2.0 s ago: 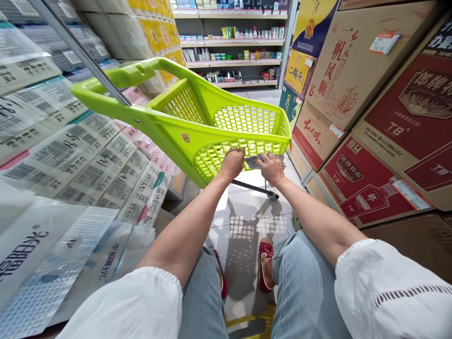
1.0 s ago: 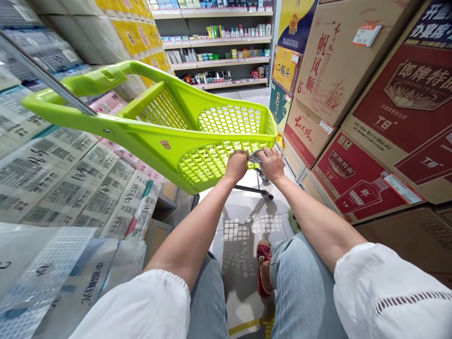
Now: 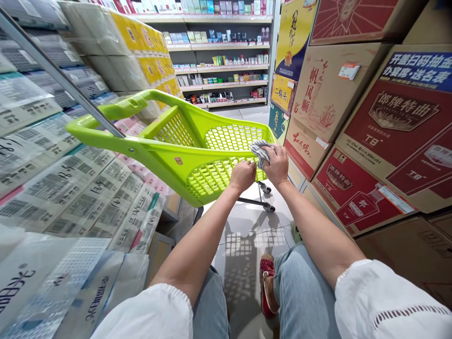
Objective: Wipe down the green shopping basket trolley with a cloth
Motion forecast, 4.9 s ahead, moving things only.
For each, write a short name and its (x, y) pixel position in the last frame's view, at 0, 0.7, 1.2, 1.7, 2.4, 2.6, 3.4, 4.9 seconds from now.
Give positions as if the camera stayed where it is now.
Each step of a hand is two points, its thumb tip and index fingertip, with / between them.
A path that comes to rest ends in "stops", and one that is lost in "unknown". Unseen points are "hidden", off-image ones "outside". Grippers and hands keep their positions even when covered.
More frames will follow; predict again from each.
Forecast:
grey and white striped cloth: (261, 152) (242, 147) (253, 146) (264, 148) (253, 147) (239, 149) (226, 151) (239, 153)
left hand: (255, 167)/(255, 167) (235, 155)/(238, 158) (236, 156)/(239, 158) (236, 157)/(242, 158) (222, 154)/(223, 158) (225, 155)/(227, 159) (220, 154)/(222, 158) (219, 156)/(223, 159)
right hand: (266, 156)/(263, 147) (243, 151)/(244, 149) (256, 150)/(255, 148) (267, 147)/(268, 146) (255, 150)/(256, 148) (239, 149)/(241, 149) (231, 155)/(225, 149) (239, 158)/(237, 146)

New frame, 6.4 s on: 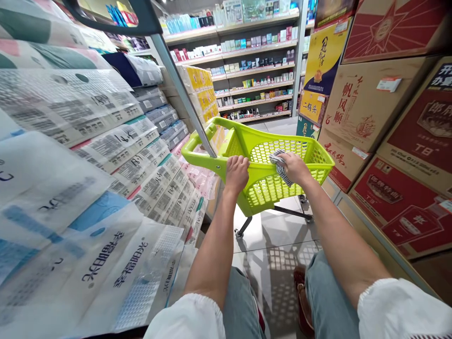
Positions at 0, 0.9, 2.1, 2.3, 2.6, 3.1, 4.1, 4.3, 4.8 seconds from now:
grey and white striped cloth: (280, 165) (252, 160) (260, 159) (240, 156) (255, 158) (243, 173) (244, 181) (248, 171) (252, 172)
left hand: (247, 166)/(249, 166) (246, 165)/(249, 165) (235, 163)/(238, 159) (235, 163)/(238, 160) (233, 164)/(236, 157) (237, 166)/(242, 159) (239, 162)/(240, 160) (241, 162)/(242, 159) (242, 161)/(244, 161)
right hand: (278, 162)/(276, 158) (258, 163)/(253, 158) (264, 163)/(260, 156) (245, 163)/(241, 155) (261, 167)/(255, 158) (247, 182)/(240, 177) (249, 182)/(246, 181) (253, 175)/(249, 173) (259, 175)/(254, 173)

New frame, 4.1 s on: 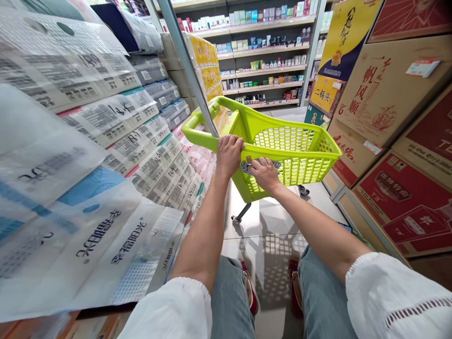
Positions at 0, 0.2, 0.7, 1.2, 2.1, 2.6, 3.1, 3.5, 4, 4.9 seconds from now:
green shopping basket trolley: (261, 152) (261, 151) (264, 150) (266, 149) (265, 152) (263, 150) (262, 148) (260, 146) (258, 147) (253, 146)
grey and white striped cloth: (248, 168) (252, 157) (257, 158) (260, 161) (252, 140) (253, 138) (275, 143) (281, 146) (269, 144) (293, 147)
left hand: (244, 146)/(245, 144) (246, 146)/(248, 143) (247, 145)/(249, 146) (248, 144)/(249, 145) (246, 147)/(249, 146) (249, 146)/(250, 146) (257, 145)/(259, 146) (265, 147)/(264, 151) (263, 149)/(263, 151) (260, 145)/(259, 148)
right hand: (253, 169)/(249, 168) (258, 161)/(253, 159) (264, 162)/(258, 160) (265, 162)/(261, 161) (255, 146)/(251, 138) (258, 148)/(254, 139) (278, 148)/(273, 143) (288, 152)/(282, 144) (273, 152)/(268, 144) (298, 154)/(292, 146)

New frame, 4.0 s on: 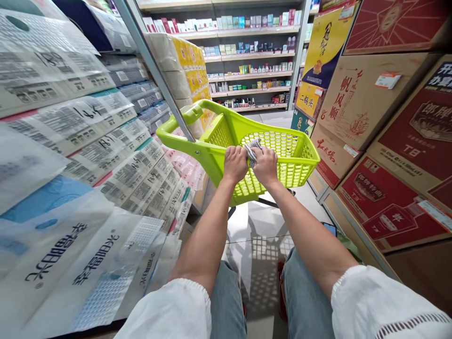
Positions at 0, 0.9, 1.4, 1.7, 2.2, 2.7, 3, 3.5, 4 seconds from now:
grey and white striped cloth: (252, 151) (276, 153) (273, 152) (282, 151) (289, 154) (272, 153) (279, 153) (287, 159) (281, 155)
left hand: (247, 156)/(246, 157) (243, 151)/(243, 154) (260, 154)/(261, 158) (260, 154)/(262, 157) (260, 154)/(261, 158) (259, 155)/(260, 158) (259, 155)/(261, 158) (257, 154)/(257, 159) (275, 156)/(275, 159)
right hand: (256, 159)/(251, 150) (281, 159)/(276, 152) (278, 158)/(272, 151) (284, 157)/(281, 150) (292, 159)/(288, 151) (277, 160)/(273, 152) (281, 160)/(277, 152) (291, 160)/(286, 152) (287, 160)/(281, 153)

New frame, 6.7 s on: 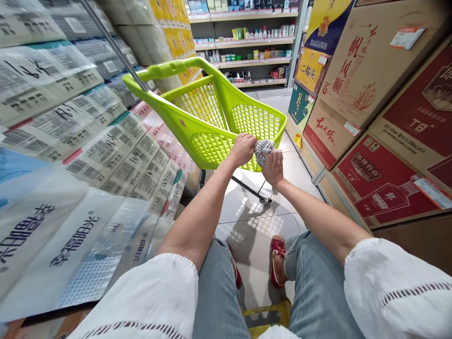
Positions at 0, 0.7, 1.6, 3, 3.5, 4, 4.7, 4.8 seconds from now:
green shopping basket trolley: (215, 122) (217, 121) (215, 120) (220, 125) (238, 123) (244, 118) stops
grey and white striped cloth: (263, 151) (259, 156) (256, 168) (273, 155) (274, 156) (257, 146) (251, 144) (254, 143)
left hand: (258, 144)/(258, 148) (259, 140)/(254, 148) (257, 140)/(254, 147) (263, 151)/(258, 157) (265, 152)/(260, 159) (252, 149)/(248, 157) (244, 147)/(243, 156) (245, 147)/(241, 156)
right hand: (264, 160)/(262, 155) (262, 161)/(259, 160) (264, 170)/(259, 168) (273, 150)/(269, 149) (277, 154)/(273, 151) (262, 151)/(259, 144) (253, 155)/(248, 144) (260, 152)/(255, 143)

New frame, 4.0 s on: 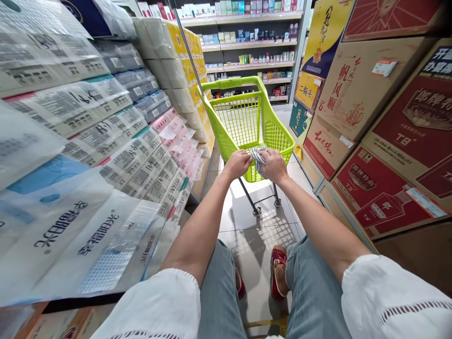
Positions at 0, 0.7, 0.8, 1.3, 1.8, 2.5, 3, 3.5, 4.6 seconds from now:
grey and white striped cloth: (258, 156) (252, 154) (255, 153) (249, 153) (257, 150) (262, 148) (271, 145) (254, 151) (251, 151)
left hand: (253, 159)/(250, 166) (246, 157)/(245, 164) (247, 157)/(244, 164) (243, 155)/(241, 163) (245, 156)/(243, 162) (246, 153)/(244, 160) (247, 154)/(245, 162) (244, 156)/(243, 162) (242, 158)/(243, 162)
right hand: (262, 161)/(259, 154) (254, 163)/(250, 154) (260, 161)/(256, 153) (250, 164)/(247, 154) (260, 156)/(257, 149) (266, 155)/(263, 147) (274, 151)/(271, 145) (260, 156)/(255, 150) (256, 160)/(252, 151)

